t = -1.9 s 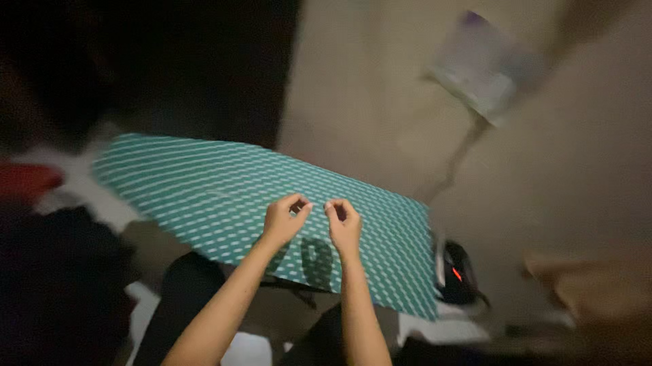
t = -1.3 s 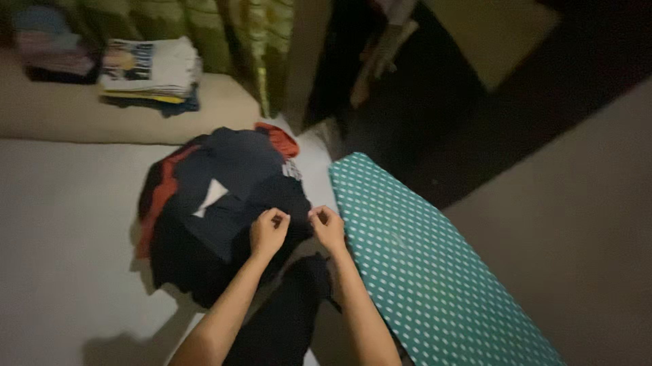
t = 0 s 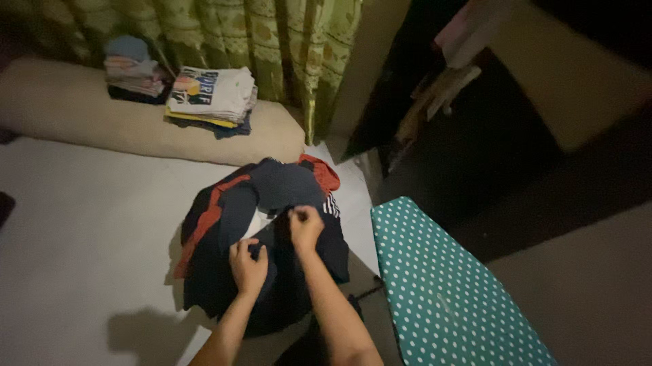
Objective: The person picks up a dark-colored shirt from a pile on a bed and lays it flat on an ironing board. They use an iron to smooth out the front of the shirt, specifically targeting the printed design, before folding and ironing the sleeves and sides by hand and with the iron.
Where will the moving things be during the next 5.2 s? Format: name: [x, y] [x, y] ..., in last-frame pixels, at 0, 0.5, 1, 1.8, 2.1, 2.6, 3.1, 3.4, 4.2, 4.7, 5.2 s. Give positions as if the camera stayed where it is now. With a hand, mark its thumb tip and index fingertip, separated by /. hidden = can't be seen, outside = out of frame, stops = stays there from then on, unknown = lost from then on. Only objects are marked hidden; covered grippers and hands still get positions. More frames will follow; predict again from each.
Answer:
navy T-shirt with white print: [275, 195] [421, 260] outside outside outside outside outside outside outside outside outside
left hand: [264, 247]/[255, 241] [316, 222]/[279, 196] [557, 361]/[563, 341] outside outside outside outside outside outside outside outside
right hand: [292, 211]/[297, 209] [586, 301]/[605, 319] outside outside outside outside outside unknown

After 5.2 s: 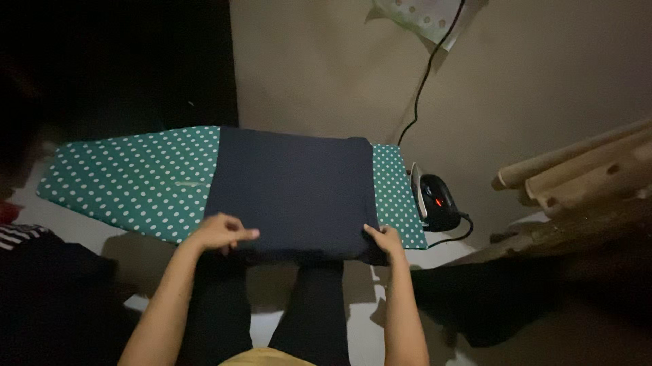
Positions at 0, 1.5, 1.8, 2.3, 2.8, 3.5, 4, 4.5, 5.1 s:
navy T-shirt with white print: [292, 195] [294, 207] [292, 199] [291, 193] [298, 171] [346, 101] [330, 71] [305, 83] [332, 101]
left hand: [255, 235]/[240, 237] [219, 184]/[208, 189] [215, 207]/[206, 213] [223, 234]/[218, 228] [277, 206]/[248, 183] [329, 158]/[314, 143] [223, 32]/[221, 10] [203, 52]/[204, 30] [225, 72]/[218, 61]
right hand: [365, 226]/[376, 233] [364, 184]/[371, 191] [371, 203]/[378, 211] [338, 203]/[348, 194] [248, 143]/[243, 128] [400, 70]/[395, 63] [457, 86]/[457, 80] [421, 91]/[417, 85] [462, 105]/[456, 93]

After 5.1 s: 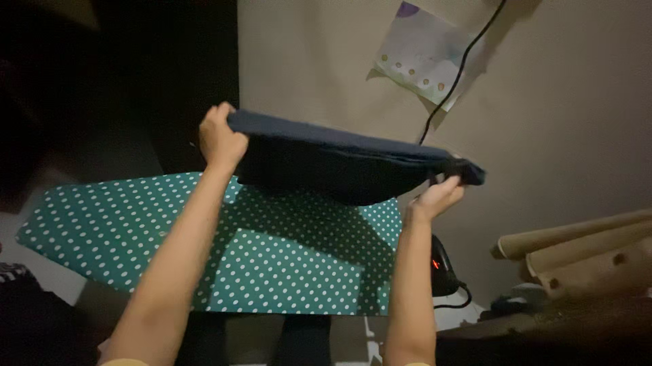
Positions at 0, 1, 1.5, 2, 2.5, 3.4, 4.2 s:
navy T-shirt with white print: [336, 161] [304, 168] [290, 236] [288, 244] [295, 240] [286, 246] [286, 246]
black clothes iron: [442, 267] [442, 267] [442, 267] [442, 267] [442, 267] [442, 267] [430, 244]
left hand: [237, 126]/[232, 116] [200, 153]/[209, 142] [219, 245]/[216, 240] [214, 267]/[206, 262] [231, 252]/[206, 237] [320, 256]/[314, 234] [326, 260]/[320, 237]
right hand: [459, 173]/[453, 161] [445, 197]/[429, 186] [368, 263]/[375, 273] [377, 281]/[376, 284] [381, 265]/[399, 263] [334, 264]/[346, 245] [431, 240]/[445, 241]

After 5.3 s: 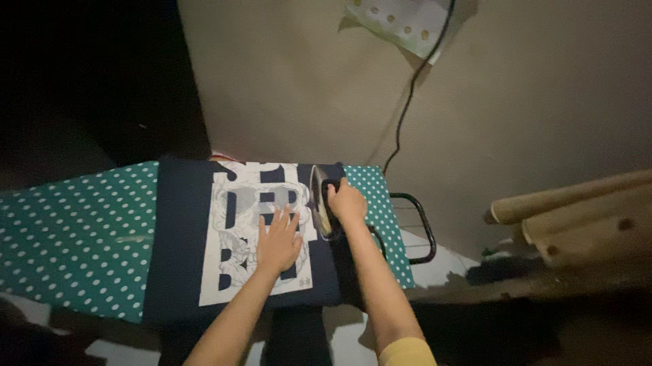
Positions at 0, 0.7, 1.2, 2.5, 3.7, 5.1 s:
navy T-shirt with white print: [253, 236] [253, 236] [253, 236] [253, 236] [262, 225] [244, 226]
black clothes iron: [328, 203] [346, 228] [344, 257] [294, 262] [212, 214] [205, 251]
left hand: [300, 237]/[296, 213] [298, 236]/[294, 213] [296, 236]/[288, 213] [221, 231]/[211, 211] [181, 162]/[166, 152] [169, 264]/[145, 258]
right hand: [330, 186]/[344, 184] [349, 210]/[365, 208] [347, 237]/[365, 233] [289, 243]/[305, 232] [208, 197]/[225, 186] [201, 228]/[215, 216]

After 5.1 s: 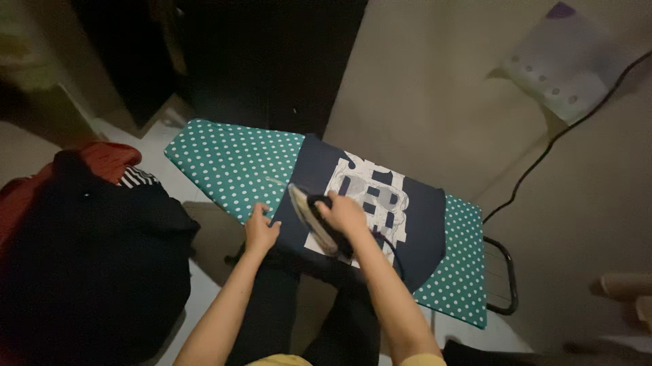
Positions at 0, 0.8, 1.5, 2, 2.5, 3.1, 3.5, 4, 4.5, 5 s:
navy T-shirt with white print: [357, 213] [362, 225] stops
black clothes iron: [319, 221] [435, 275] [410, 236] [396, 240] [446, 264] [490, 281] [487, 277] [497, 285] stops
left hand: [279, 222]/[266, 210] [325, 223]/[319, 210] [323, 223]/[310, 201] [355, 235]/[350, 211] [390, 246]/[385, 228] [423, 255]/[418, 238] [380, 221]/[378, 210] [297, 170]/[283, 167] [312, 153]/[304, 146] [354, 238]/[351, 213]
right hand: [319, 202]/[330, 198] [445, 252]/[462, 261] [414, 216]/[430, 218] [402, 225]/[416, 228] [454, 245]/[468, 252] [496, 265]/[511, 276] [493, 261]/[510, 270] [435, 221]/[439, 226] [442, 198]/[447, 202] [378, 243]/[402, 232]

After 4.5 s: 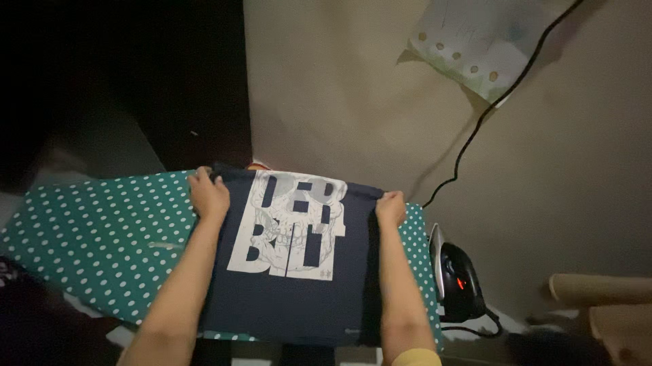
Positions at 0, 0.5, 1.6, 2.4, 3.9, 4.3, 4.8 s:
navy T-shirt with white print: [295, 254] [283, 262] [283, 262] [283, 262] [293, 247] stops
black clothes iron: [455, 279] [455, 279] [446, 268] [349, 289] [239, 233] [235, 233] [231, 297]
left hand: [220, 179]/[209, 171] [290, 271]/[281, 242] [344, 286]/[331, 249] [313, 265]/[309, 241] [191, 249]/[181, 260] [198, 256]/[184, 264] [181, 284]/[162, 272]
right hand: [383, 192]/[390, 195] [319, 268]/[345, 247] [456, 258]/[473, 258] [353, 266]/[374, 267] [234, 210]/[256, 201] [228, 211]/[247, 200] [224, 287]/[238, 265]

